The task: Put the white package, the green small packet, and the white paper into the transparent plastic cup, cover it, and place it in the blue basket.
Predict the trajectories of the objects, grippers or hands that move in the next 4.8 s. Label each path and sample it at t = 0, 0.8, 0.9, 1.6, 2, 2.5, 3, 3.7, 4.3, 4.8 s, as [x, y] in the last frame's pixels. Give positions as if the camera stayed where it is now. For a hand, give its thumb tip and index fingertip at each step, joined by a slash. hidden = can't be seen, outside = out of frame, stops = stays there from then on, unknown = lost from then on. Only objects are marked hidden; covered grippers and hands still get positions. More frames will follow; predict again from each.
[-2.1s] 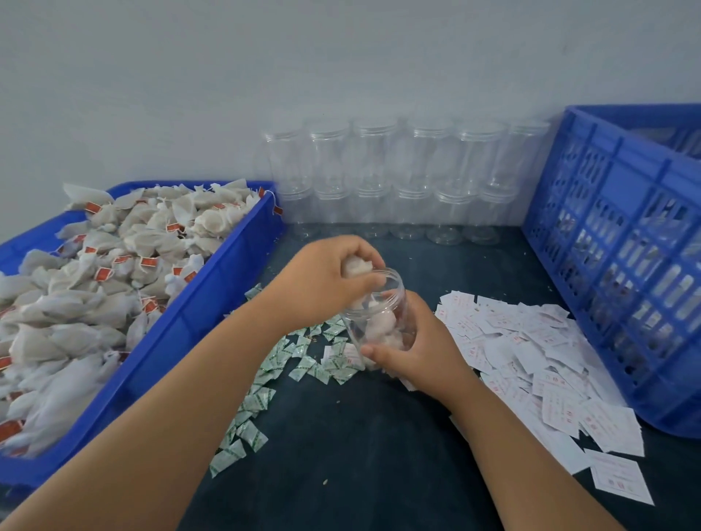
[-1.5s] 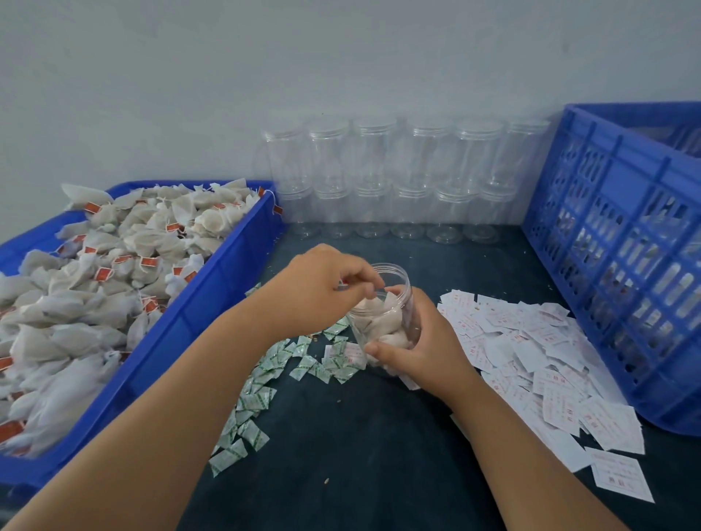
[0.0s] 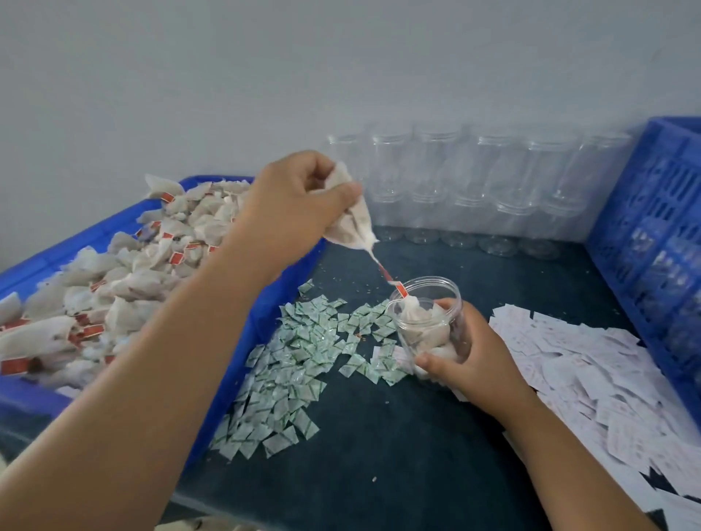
transparent plastic cup: [429, 326] [431, 324] [434, 321] [447, 310] [439, 311] [489, 297] [506, 288] [452, 304] [445, 306] [501, 290]
white tea bag: [348, 214] [427, 321] [430, 320] [443, 318] [436, 320] [481, 296] [498, 293] [449, 316] [442, 323] [493, 295]
small green packet: hidden hidden hidden hidden [383, 263] hidden hidden [446, 297] hidden hidden
white paper slip: hidden hidden hidden hidden hidden [440, 360] [450, 360] [402, 255] [445, 303] [448, 307]
left hand: [356, 184]/[345, 189] [420, 297]/[408, 273] [416, 290]/[405, 277] [387, 337]/[373, 328] [386, 270]/[375, 270] [424, 302]/[422, 304] [465, 368]/[455, 346] [383, 245]/[388, 245] [384, 256]/[411, 266] [444, 325]/[429, 307]
right hand: [412, 359]/[428, 306] [407, 356]/[432, 300] [409, 355]/[434, 300] [425, 343]/[454, 293] [414, 344]/[445, 291] [463, 310]/[496, 275] [483, 294]/[512, 278] [430, 334]/[461, 284] [422, 341]/[451, 285] [477, 301]/[505, 278]

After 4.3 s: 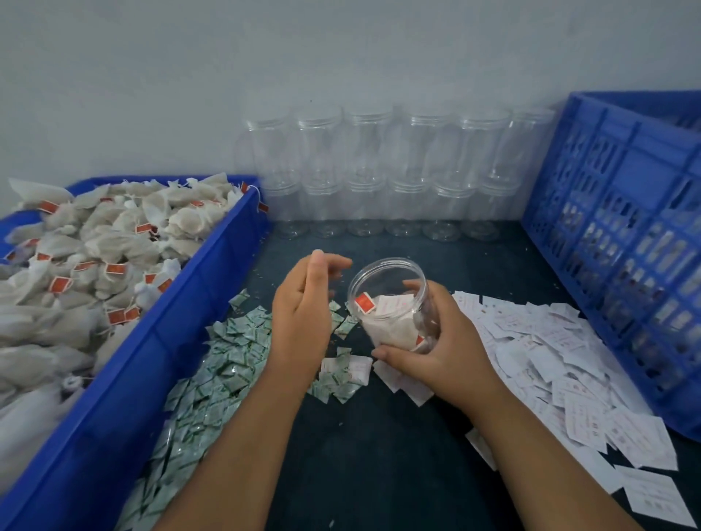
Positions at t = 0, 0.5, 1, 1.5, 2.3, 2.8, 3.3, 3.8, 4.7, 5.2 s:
transparent plastic cup: [393, 308] [450, 282] [385, 318] [394, 325] [375, 345] [385, 331] [377, 337] [388, 312] outside hidden
clear round lid: hidden [398, 315] [339, 270] [373, 299] [362, 307] [373, 291] [369, 292] [390, 277] outside hidden
white tea bag: [391, 327] [442, 288] [385, 336] [380, 344] [372, 356] [382, 341] [373, 342] [390, 321] hidden hidden
left hand: [319, 258]/[352, 266] [396, 324]/[379, 306] [337, 247]/[353, 256] [414, 317]/[398, 266] [389, 315]/[395, 286] [402, 314]/[381, 263] [393, 311]/[377, 255] [378, 289]/[383, 258] [666, 314]/[683, 310] [600, 286]/[622, 277]
right hand: [371, 352]/[397, 283] [427, 298]/[453, 268] [370, 360]/[385, 296] [365, 361]/[382, 307] [356, 376]/[364, 319] [359, 359]/[376, 310] [357, 360]/[371, 314] [377, 339]/[413, 254] outside unknown

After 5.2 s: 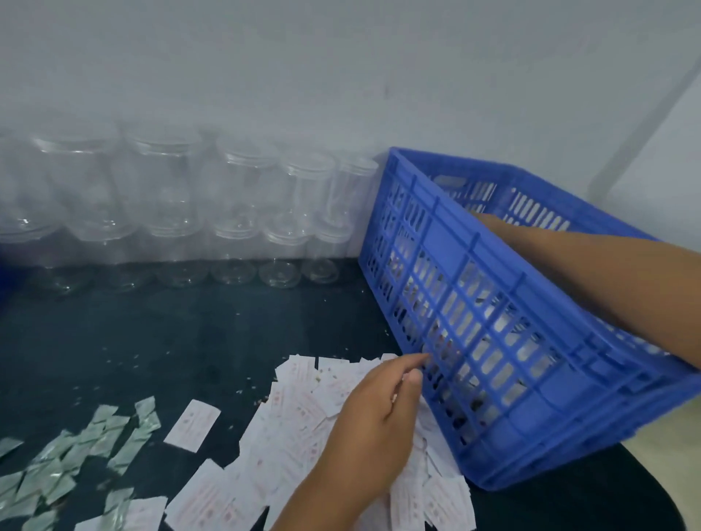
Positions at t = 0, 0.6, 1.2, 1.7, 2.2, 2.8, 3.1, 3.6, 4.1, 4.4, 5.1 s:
transparent plastic cup: [299, 199] [299, 199] [299, 199] [296, 201] [328, 159] [164, 508] [177, 470] [181, 465] [263, 391] [227, 422] [183, 465]
clear round lid: [307, 164] [307, 164] [307, 164] [302, 161] [253, 238] [117, 453] [99, 478] [79, 515] [77, 459] [144, 485] [133, 491]
left hand: [413, 368]/[430, 353] [400, 355]/[404, 334] [254, 373]/[264, 378] [163, 384]/[162, 409] [166, 381]/[166, 408] [160, 435]/[172, 351] [182, 472]/[173, 377] [186, 482]/[171, 367] [69, 367]/[125, 407] [171, 396]/[149, 408] outside

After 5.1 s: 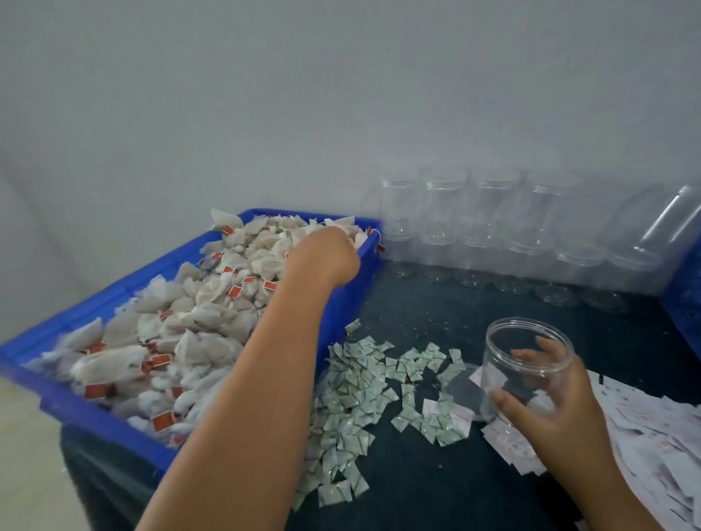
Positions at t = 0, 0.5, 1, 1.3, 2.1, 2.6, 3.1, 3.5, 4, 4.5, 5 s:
transparent plastic cup: [521, 374] [512, 372] [528, 378] [543, 383] [559, 381] [561, 382] [557, 385] [551, 387] [543, 389] [533, 398] [520, 394]
bunch of white tea bags: hidden [332, 258] [376, 238] [415, 362] [433, 387] [420, 363] [418, 396] [404, 379] [521, 398] [516, 410] [511, 405]
left hand: [339, 256]/[343, 264] [324, 270]/[336, 270] [378, 228]/[363, 235] [424, 352]/[404, 356] [502, 292]/[506, 299] [433, 352]/[419, 350] [489, 308]/[486, 309] [410, 369]/[397, 363] [520, 350]/[509, 327] [316, 286]/[306, 306] [306, 281]/[299, 302]
right hand: [482, 396]/[527, 340] [478, 411]/[510, 345] [484, 404]/[520, 340] [487, 393]/[526, 343] [485, 399]/[529, 339] [487, 399]/[532, 338] [486, 403]/[529, 341] [486, 408]/[527, 341] [476, 413]/[510, 344] [474, 419]/[504, 345] [477, 420]/[502, 346]

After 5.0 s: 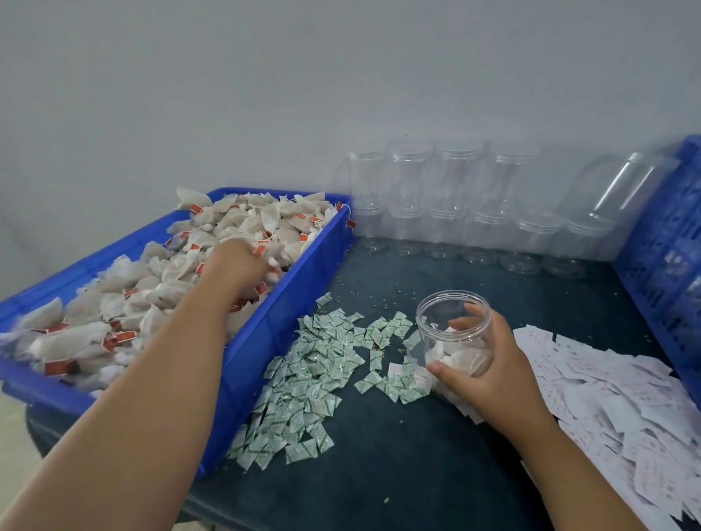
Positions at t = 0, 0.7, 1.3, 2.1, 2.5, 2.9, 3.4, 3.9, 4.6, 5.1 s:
transparent plastic cup: [456, 339] [454, 337] [458, 336] [457, 338] [468, 333] [464, 333] [462, 340] [474, 329] [464, 333] [475, 327]
bunch of white tea bags: [261, 261] [364, 246] [383, 299] [442, 284] [377, 365] [376, 359] [466, 348] [479, 340] [472, 344] [486, 340]
left hand: [273, 255]/[266, 276] [367, 235]/[364, 243] [392, 295]/[373, 298] [464, 291]/[449, 257] [447, 281]/[463, 288] [383, 355]/[366, 357] [474, 310]/[466, 310] [383, 352]/[377, 337] [399, 280]/[394, 274] [422, 259]/[433, 270]
right hand: [430, 374]/[457, 306] [426, 368]/[458, 305] [429, 365]/[462, 304] [426, 369]/[461, 304] [431, 363]/[475, 300] [430, 367]/[475, 299] [424, 367]/[461, 303] [439, 354]/[482, 300] [433, 358]/[473, 302] [441, 356]/[484, 296]

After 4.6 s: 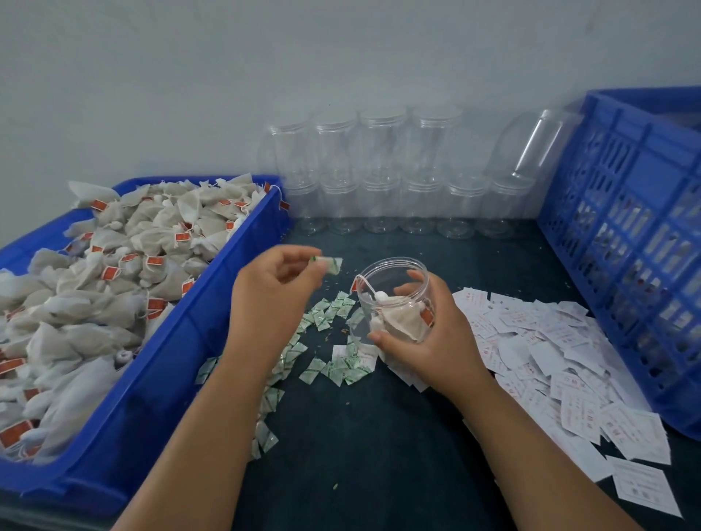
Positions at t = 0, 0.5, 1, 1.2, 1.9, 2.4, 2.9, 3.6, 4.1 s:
transparent plastic cup: [396, 305] [406, 297] [450, 276] [446, 279] [447, 279] [396, 307] [414, 294] [409, 296] [398, 302]
clear round lid: hidden hidden [388, 318] [388, 318] [388, 318] [388, 318] [388, 318] [356, 268] [370, 254]
bunch of white tea bags: [399, 316] [412, 310] [446, 287] [441, 290] [445, 287] [397, 324] [411, 307] [410, 304] [394, 309]
white paper slip: hidden hidden [406, 361] [407, 358] [380, 314] [390, 303] [417, 288] [433, 296] [416, 304]
white paper slip: hidden hidden [392, 310] [392, 310] [392, 310] [392, 310] [392, 310] [363, 271] [366, 265]
left hand: [326, 259]/[320, 253] [348, 233]/[362, 244] [418, 373]/[416, 350] [416, 352]/[415, 348] [389, 309]/[395, 310] [374, 282]/[393, 285] [358, 274]/[362, 281] [352, 266]/[363, 259] [354, 245]/[356, 215]
right hand: [368, 336]/[402, 273] [376, 332]/[413, 265] [419, 292]/[466, 248] [414, 296]/[460, 250] [417, 294]/[459, 250] [366, 344]/[392, 277] [389, 327]/[416, 265] [389, 327]/[409, 263] [365, 328]/[403, 272]

